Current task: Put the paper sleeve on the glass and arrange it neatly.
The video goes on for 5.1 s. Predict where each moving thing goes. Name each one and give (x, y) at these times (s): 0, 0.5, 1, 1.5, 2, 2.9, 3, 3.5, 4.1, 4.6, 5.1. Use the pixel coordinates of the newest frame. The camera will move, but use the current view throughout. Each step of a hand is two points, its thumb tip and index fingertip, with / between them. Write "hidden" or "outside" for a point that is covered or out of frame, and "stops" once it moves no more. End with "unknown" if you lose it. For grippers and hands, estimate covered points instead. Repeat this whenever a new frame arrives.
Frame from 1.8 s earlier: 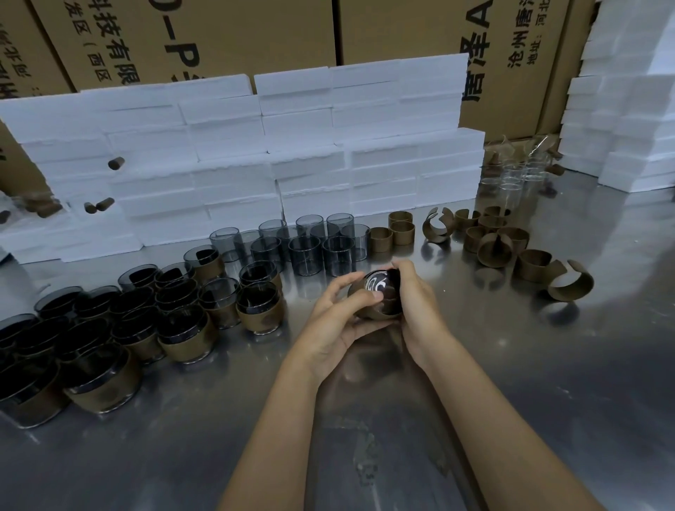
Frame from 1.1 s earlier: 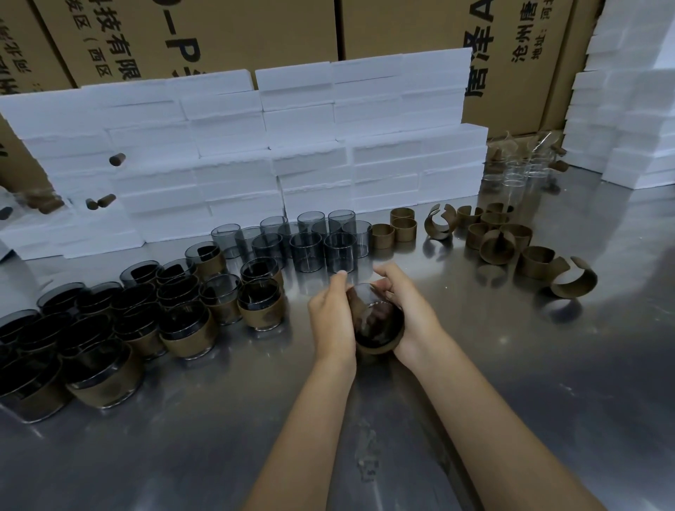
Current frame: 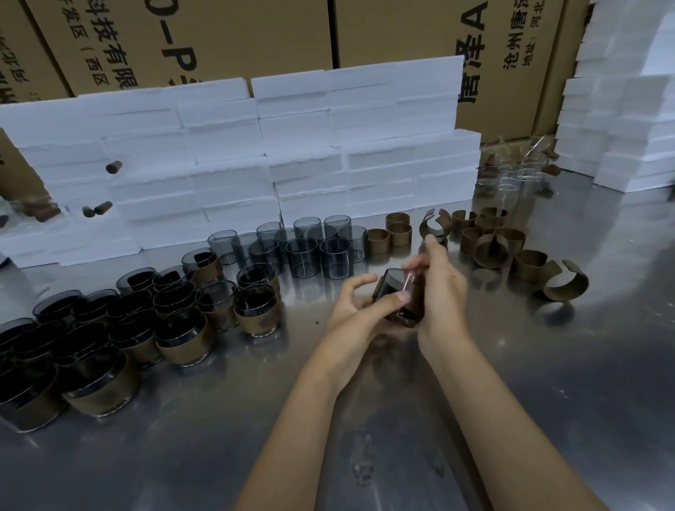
smoky gray glass: (399, 295) (340, 269) (332, 281) (313, 298) (288, 302) (242, 308) stops
brown paper sleeve: (412, 298) (340, 268) (332, 291) hidden hidden (246, 320) stops
smoky gray glass: (335, 258) (335, 258) (335, 258) (335, 258) (335, 258) (338, 279) (337, 281) (346, 273) stops
left hand: (412, 298)/(385, 280) (320, 269)/(353, 262) (366, 272)/(327, 265) (323, 293)/(317, 284) (276, 303)/(278, 279) (349, 294)/(326, 266) (353, 293)/(325, 267) (353, 279)/(332, 271) (327, 277)/(336, 267) (340, 255)/(358, 272) (328, 259)/(346, 272)
right hand: (423, 241)/(407, 267) (355, 286)/(342, 266) (339, 313)/(347, 277) (347, 319)/(343, 306) (345, 305)/(350, 260) (325, 277)/(352, 256) (327, 276)/(343, 264) (344, 258)/(334, 273) (370, 250)/(348, 263) (338, 255)/(334, 267) (371, 252)/(351, 275)

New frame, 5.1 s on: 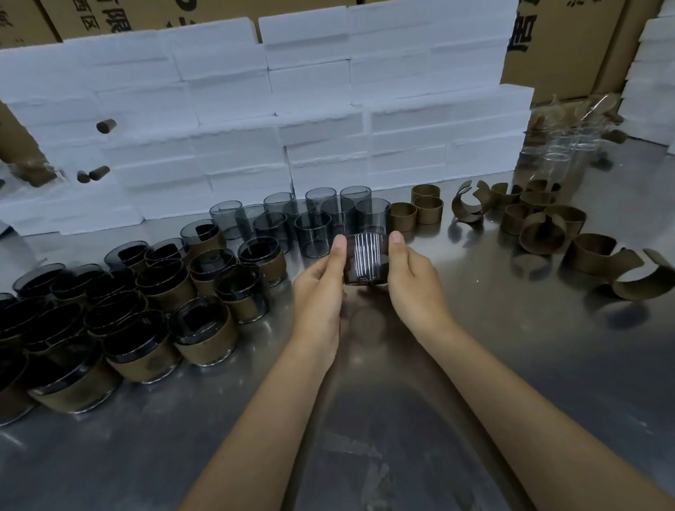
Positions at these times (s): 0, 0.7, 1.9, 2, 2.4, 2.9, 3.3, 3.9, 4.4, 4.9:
smoky gray glass: (367, 258) (362, 259) (357, 255) (355, 255) (362, 261) (343, 262) (344, 263) (347, 263) (357, 265) (350, 256)
brown paper sleeve: (402, 217) (402, 217) (402, 217) (402, 217) (402, 217) (402, 217) (413, 226) (359, 246) (362, 256) (363, 240)
left hand: (342, 238)/(364, 255) (347, 228)/(361, 246) (330, 258)/(342, 251) (328, 263)/(344, 253) (340, 238)/(357, 243) (342, 242)/(342, 244) (337, 240)/(343, 244) (352, 232)/(350, 241) (356, 239)/(362, 244) (382, 252)/(355, 236)
right hand: (395, 232)/(369, 258) (379, 227)/(359, 264) (374, 231)/(352, 250) (372, 229)/(358, 246) (369, 232)/(382, 255) (412, 224)/(408, 202) (418, 234)/(417, 227) (341, 266)/(354, 223) (369, 232)/(371, 239) (384, 248)/(388, 284)

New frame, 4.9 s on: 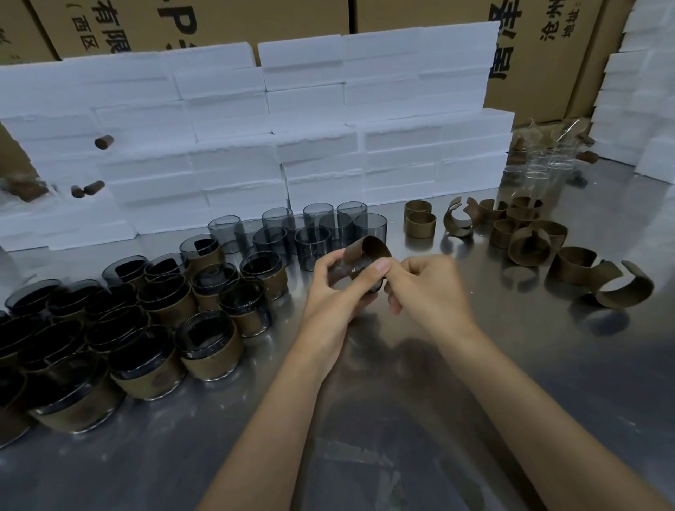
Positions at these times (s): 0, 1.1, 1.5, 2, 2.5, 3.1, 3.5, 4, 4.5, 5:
smoky gray glass: (353, 270) (381, 288) (374, 285) (381, 320) (380, 328) (410, 274) (359, 265) (349, 283) (348, 289) (359, 271)
brown paper sleeve: (366, 254) (395, 286) (397, 286) (383, 351) (378, 317) (411, 274) (359, 267) (350, 290) (350, 296) (359, 275)
left hand: (386, 266)/(356, 250) (389, 290)/(385, 266) (370, 265)/(375, 269) (342, 258)/(360, 297) (327, 258)/(345, 306) (400, 274)/(400, 273) (337, 267)/(371, 259) (322, 241)/(355, 261) (321, 270)/(347, 271) (324, 267)/(343, 260)
right hand: (386, 262)/(390, 296) (387, 232)/(370, 267) (385, 262)/(377, 265) (375, 254)/(377, 279) (362, 250)/(381, 292) (452, 219)/(417, 225) (383, 267)/(363, 253) (346, 302)/(353, 255) (326, 319)/(343, 269) (344, 296)/(359, 252)

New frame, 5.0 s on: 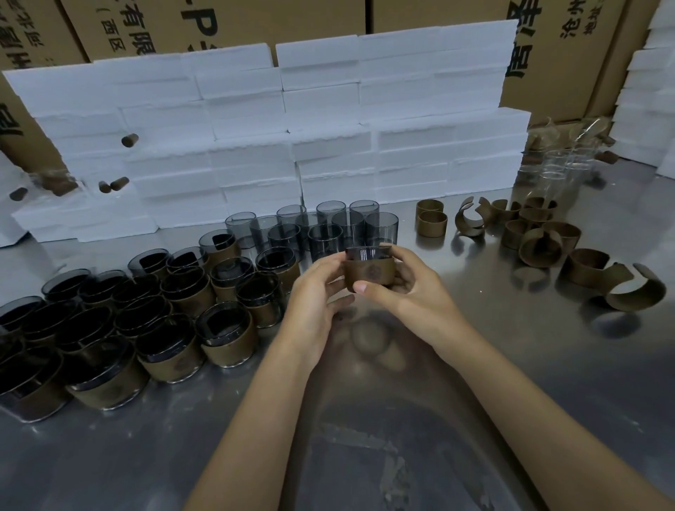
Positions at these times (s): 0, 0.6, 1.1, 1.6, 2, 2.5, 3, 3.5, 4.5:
smoky gray glass: (369, 268) (327, 282) (290, 287) (254, 292) stops
brown paper sleeve: (369, 272) hidden hidden (257, 304) stops
smoky gray glass: (326, 242) (326, 242) (326, 242) (324, 242) (345, 264) (384, 262) (386, 267) (370, 268) (371, 277)
left hand: (336, 263)/(354, 257) (338, 274)/(324, 252) (282, 280)/(270, 252) (328, 285)/(336, 266) (349, 279)/(329, 250) (375, 261)/(390, 268) (360, 264)/(363, 257) (361, 236)/(389, 258) (360, 248)/(393, 272)
right hand: (354, 291)/(370, 249) (355, 312)/(369, 265) (376, 299)/(374, 262) (332, 260)/(334, 236) (334, 256)/(366, 246) (371, 239)/(360, 264) (414, 244)/(384, 269) (372, 238)/(351, 260) (391, 237)/(364, 255)

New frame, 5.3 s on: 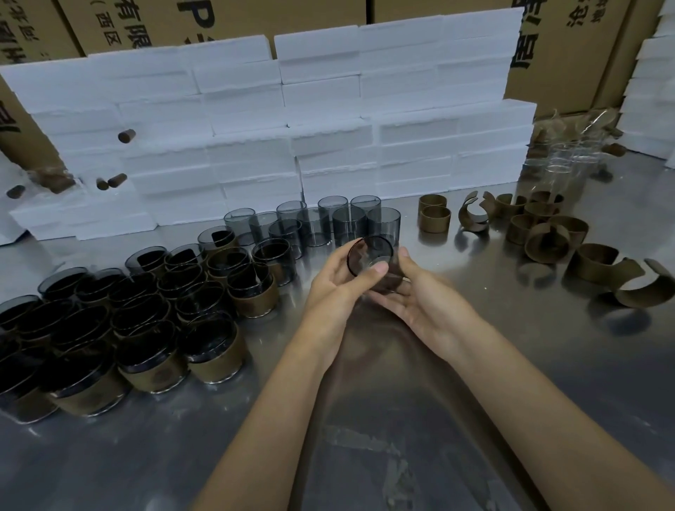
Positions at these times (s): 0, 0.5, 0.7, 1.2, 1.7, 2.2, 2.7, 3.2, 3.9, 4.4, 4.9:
smoky gray glass: (374, 263) (359, 273) (369, 270) (380, 266) (359, 266) (357, 266) (356, 273) (379, 267) (388, 270) (400, 301) (398, 318)
brown paper sleeve: (436, 219) (436, 219) (436, 219) (436, 219) (436, 219) (439, 225) (368, 246) (391, 259) (389, 292) (400, 322) (398, 308)
left hand: (390, 269)/(369, 244) (335, 269)/(350, 266) (346, 253)/(363, 255) (368, 245)/(381, 254) (358, 253)/(352, 249) (354, 253)/(354, 255) (341, 233)/(360, 240) (379, 259)/(376, 249) (385, 277)/(389, 254) (389, 250)/(395, 264) (371, 254)/(371, 293)
right hand: (396, 249)/(370, 263) (354, 243)/(344, 286) (367, 239)/(368, 273) (381, 240)/(400, 269) (435, 251)/(434, 236) (436, 225)/(439, 222) (357, 259)/(384, 222) (385, 232)/(391, 235) (409, 227)/(383, 258) (402, 246)/(402, 265) (387, 248)/(407, 278)

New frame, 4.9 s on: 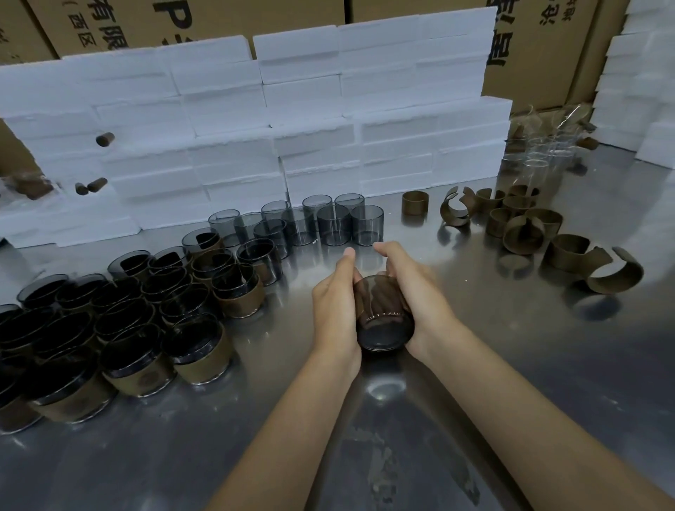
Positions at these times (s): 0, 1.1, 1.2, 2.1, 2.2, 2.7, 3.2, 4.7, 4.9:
smoky gray glass: (382, 313) (368, 254) (362, 256) (330, 290) (335, 290) (254, 289) stops
brown paper sleeve: (381, 302) (368, 254) (363, 257) (343, 304) (343, 303) (256, 301) stops
smoky gray glass: (367, 224) (367, 224) (367, 224) (367, 224) (367, 224) (367, 224) (367, 224) (352, 257) (362, 265)
left hand: (354, 251)/(353, 289) (351, 256)/(376, 250) (340, 258)/(369, 252) (325, 272)/(311, 248) (323, 260)/(314, 239) (368, 281)/(377, 257) (306, 274)/(318, 259) (329, 241)/(345, 248) (350, 230)/(373, 243)
right hand: (369, 244)/(389, 273) (397, 235)/(368, 244) (385, 233)/(349, 254) (352, 279)/(335, 281) (346, 282)/(334, 278) (376, 283)/(362, 273) (358, 242)/(391, 219) (366, 233)/(377, 255) (349, 237)/(343, 249)

